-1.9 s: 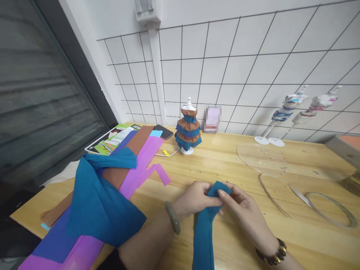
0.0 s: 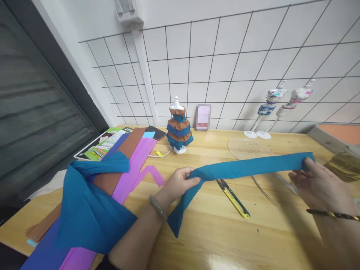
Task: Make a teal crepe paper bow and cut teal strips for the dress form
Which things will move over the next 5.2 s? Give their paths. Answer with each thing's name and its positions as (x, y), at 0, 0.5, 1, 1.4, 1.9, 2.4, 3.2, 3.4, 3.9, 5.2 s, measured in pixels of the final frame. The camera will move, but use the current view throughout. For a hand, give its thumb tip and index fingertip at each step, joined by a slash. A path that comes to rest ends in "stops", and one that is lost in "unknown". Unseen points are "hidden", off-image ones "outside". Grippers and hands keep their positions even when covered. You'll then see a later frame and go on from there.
teal crepe paper strip: (239, 169) (237, 160) (222, 163) (186, 170) (185, 181) (182, 177) (198, 163) (199, 167) (196, 167) (193, 165)
left hand: (201, 179)/(203, 176) (168, 163)/(172, 164) (158, 160)/(167, 162) (175, 167)/(184, 164) (221, 190)/(217, 206) (203, 171)/(215, 185) (212, 184)/(214, 183) (210, 184)/(209, 194) (213, 188)/(209, 197) (207, 183)/(203, 181)

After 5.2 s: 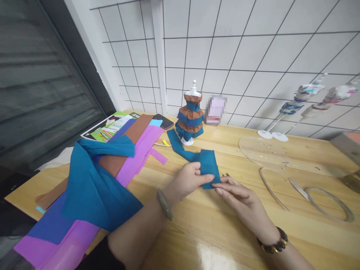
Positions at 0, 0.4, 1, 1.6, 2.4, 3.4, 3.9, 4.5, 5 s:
right hand: (217, 192)/(211, 187) (220, 190)/(218, 187) (224, 184)/(223, 184) (225, 181)/(223, 181) (225, 181)/(225, 181) (227, 180)/(230, 174) (222, 185)/(221, 176) (227, 181)/(225, 180) (226, 181)/(225, 181)

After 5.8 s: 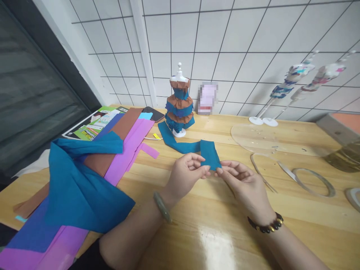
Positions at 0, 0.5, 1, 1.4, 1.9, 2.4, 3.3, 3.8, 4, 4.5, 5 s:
left hand: (211, 168)/(204, 162) (212, 169)/(207, 160) (212, 172)/(209, 162) (212, 172)/(211, 165) (211, 171)/(211, 167) (211, 171)/(212, 169) (210, 171)/(207, 168) (209, 171)/(207, 168) (210, 170)/(208, 169) (210, 170)/(206, 168) (208, 170)/(204, 168)
right hand: (219, 170)/(220, 165) (219, 170)/(220, 165) (214, 175)/(213, 169) (216, 175)/(213, 166) (218, 174)/(213, 169) (216, 174)/(213, 169) (216, 172)/(217, 170) stops

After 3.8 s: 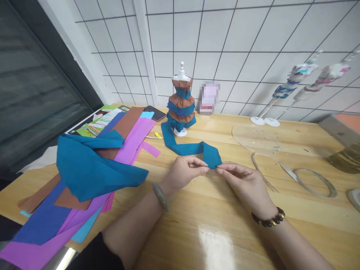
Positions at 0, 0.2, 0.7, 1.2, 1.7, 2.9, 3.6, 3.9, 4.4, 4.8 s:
left hand: (210, 170)/(208, 167) (211, 169)/(209, 168) (211, 168)/(207, 167) (209, 169)/(205, 167) (212, 172)/(209, 156) (212, 171)/(211, 161) (209, 169)/(211, 166) (208, 169)/(211, 168) (209, 169)/(207, 170) (210, 168)/(207, 168)

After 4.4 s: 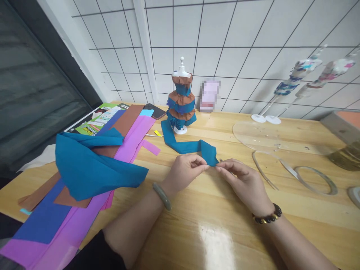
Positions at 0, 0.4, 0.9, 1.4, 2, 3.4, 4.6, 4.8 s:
left hand: (209, 166)/(208, 168) (210, 166)/(207, 165) (211, 166)/(205, 164) (213, 169)/(209, 152) (210, 168)/(209, 153) (210, 167)/(211, 167) (211, 167)/(210, 164) (211, 167)/(209, 164)

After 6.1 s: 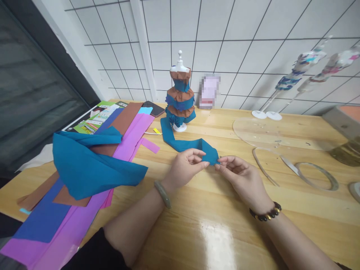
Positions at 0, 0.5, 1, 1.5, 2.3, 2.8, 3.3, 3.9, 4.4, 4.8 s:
left hand: (210, 164)/(206, 155) (210, 165)/(208, 154) (209, 166)/(211, 161) (208, 165)/(210, 163) (209, 166)/(212, 165) (209, 163)/(211, 161) (210, 163)/(210, 161) (211, 164)/(208, 160) (211, 164)/(207, 157) (210, 165)/(208, 150)
right hand: (215, 166)/(218, 163) (214, 168)/(215, 163) (216, 169)/(212, 163) (217, 169)/(211, 166) (215, 169)/(212, 163) (216, 167)/(215, 165) (216, 167)/(216, 164) (217, 165)/(217, 163) (216, 165)/(218, 163) (214, 167)/(215, 160)

